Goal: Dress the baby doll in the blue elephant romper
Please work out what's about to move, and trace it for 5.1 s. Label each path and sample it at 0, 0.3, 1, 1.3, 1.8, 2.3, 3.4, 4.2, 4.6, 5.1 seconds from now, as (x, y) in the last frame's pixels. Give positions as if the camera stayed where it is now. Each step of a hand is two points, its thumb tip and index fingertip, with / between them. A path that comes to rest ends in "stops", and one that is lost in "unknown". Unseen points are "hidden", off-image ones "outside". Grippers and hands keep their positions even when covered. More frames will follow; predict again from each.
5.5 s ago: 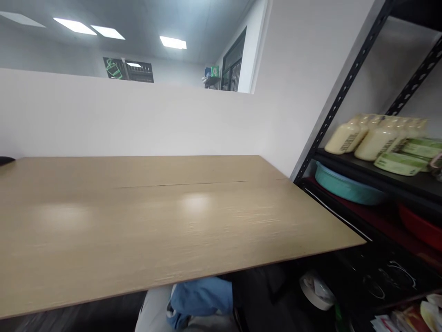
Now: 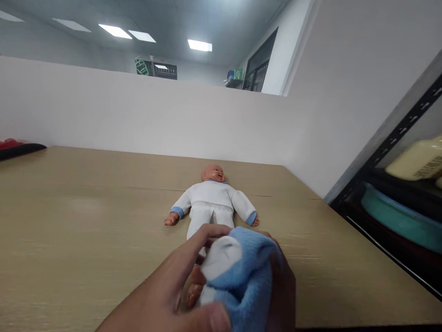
blue elephant romper: (242, 279) (214, 307) (143, 303) (139, 299) (139, 322) outside outside outside outside outside
left hand: (236, 324)/(234, 236) (205, 269)/(209, 244) (117, 237)/(119, 246) (132, 226)/(138, 230) outside/(170, 281) (140, 318)/(160, 277) unknown
right hand: (246, 251)/(227, 241) (235, 252)/(225, 259) (239, 284)/(235, 285) (179, 322)/(177, 272) outside (181, 228)/(192, 240) (169, 310)/(182, 323) outside/(173, 326) outside/(235, 329) outside/(240, 291)

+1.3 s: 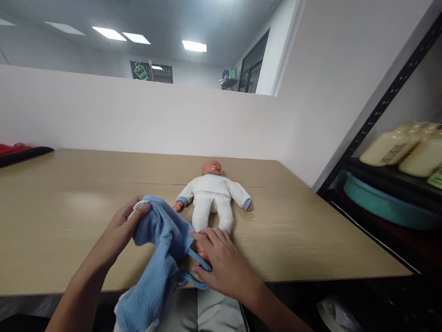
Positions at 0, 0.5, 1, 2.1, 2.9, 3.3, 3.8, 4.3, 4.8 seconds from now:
blue elephant romper: (162, 255) (166, 262) (182, 268) (195, 295) (207, 298) (205, 278) (195, 278) (186, 291) (207, 313)
left hand: (153, 202)/(156, 208) (178, 270)/(185, 237) (169, 250)/(177, 235) unknown
right hand: (192, 274)/(188, 239) (188, 280)/(191, 276) (195, 186)/(201, 198) (192, 230)/(199, 241) (209, 320)/(192, 251) (252, 307)/(232, 264) (246, 281)/(236, 244) unknown

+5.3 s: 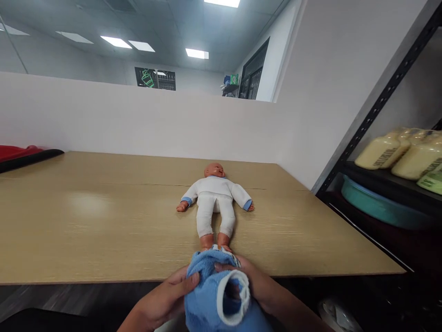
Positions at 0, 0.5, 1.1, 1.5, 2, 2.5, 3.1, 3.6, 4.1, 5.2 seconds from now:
blue elephant romper: (215, 295) (219, 300) (215, 280) (211, 273) (212, 268) (214, 261) (212, 251) (212, 250) (211, 261) (231, 261)
left hand: (200, 277)/(214, 272) (212, 297)/(216, 274) (202, 260)/(201, 256) (196, 248)/(201, 250) (196, 241)/(199, 237) (197, 239)/(196, 240) (194, 228)/(195, 222) (199, 231)/(202, 226) (187, 228)/(195, 225) (230, 243)/(236, 225)
right hand: (215, 266)/(206, 258) (218, 318)/(206, 266) (216, 265)/(212, 243) (216, 254)/(212, 240) (211, 254)/(211, 234) (210, 252)/(208, 227) (208, 236)/(204, 219) (207, 243)/(204, 222) (226, 263)/(221, 241) (252, 248)/(244, 246)

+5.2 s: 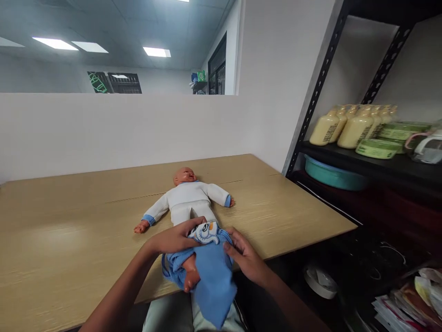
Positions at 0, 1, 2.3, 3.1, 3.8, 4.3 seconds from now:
blue elephant romper: (206, 264) (208, 264) (218, 262) (198, 251) (193, 241) (192, 212)
left hand: (204, 245)/(211, 224) (214, 264)/(218, 258) (213, 253)/(215, 235) (203, 245)/(209, 230) (170, 236)/(172, 239) (174, 201)/(176, 202)
right hand: (223, 245)/(219, 244) (223, 276)/(214, 260) (225, 265)/(226, 245) (216, 237)/(217, 229) (213, 219)/(209, 216) (203, 195)/(200, 200)

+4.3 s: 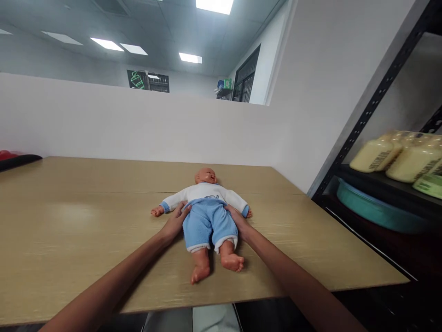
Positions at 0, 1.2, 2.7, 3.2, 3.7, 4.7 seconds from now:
baby doll in white outfit: (206, 196) (205, 185) (209, 190) (208, 188) (209, 189) (203, 191)
left hand: (195, 205)/(195, 206) (192, 185)/(190, 190) (194, 200)/(192, 207) (197, 204)/(197, 198) (185, 197)/(190, 195) (181, 187)/(181, 189)
right hand: (222, 204)/(218, 208) (218, 183)/(218, 186) (229, 193)/(217, 202) unknown

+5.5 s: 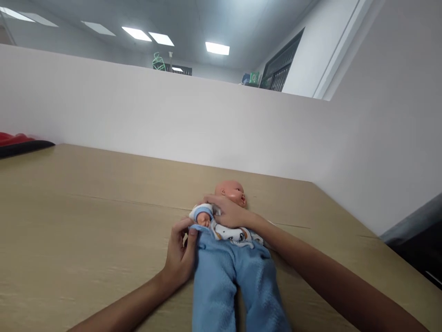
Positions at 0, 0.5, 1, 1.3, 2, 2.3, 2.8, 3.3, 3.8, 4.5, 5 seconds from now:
blue elephant romper: (233, 266) (228, 261) (229, 267) (229, 267) (229, 265) (228, 268) (226, 272) (230, 270) (229, 271) (225, 274) (222, 273)
left hand: (195, 228)/(194, 223) (201, 207)/(196, 210) (196, 237)/(194, 213) (181, 237)/(177, 232) (177, 224)/(173, 219) (182, 217)/(184, 208) (260, 232)/(258, 234) (270, 240)/(271, 241) (271, 223)/(265, 224) (254, 222)/(252, 222) (242, 213)/(243, 213)
right hand: (210, 218)/(201, 215) (204, 208)/(204, 216) (191, 208)/(194, 207) (212, 201)/(211, 199) (248, 233)/(248, 235) (275, 248)/(270, 232) (294, 257)/(292, 236) (267, 242)/(273, 228) (269, 241)/(259, 235) (262, 227)/(265, 229) unknown

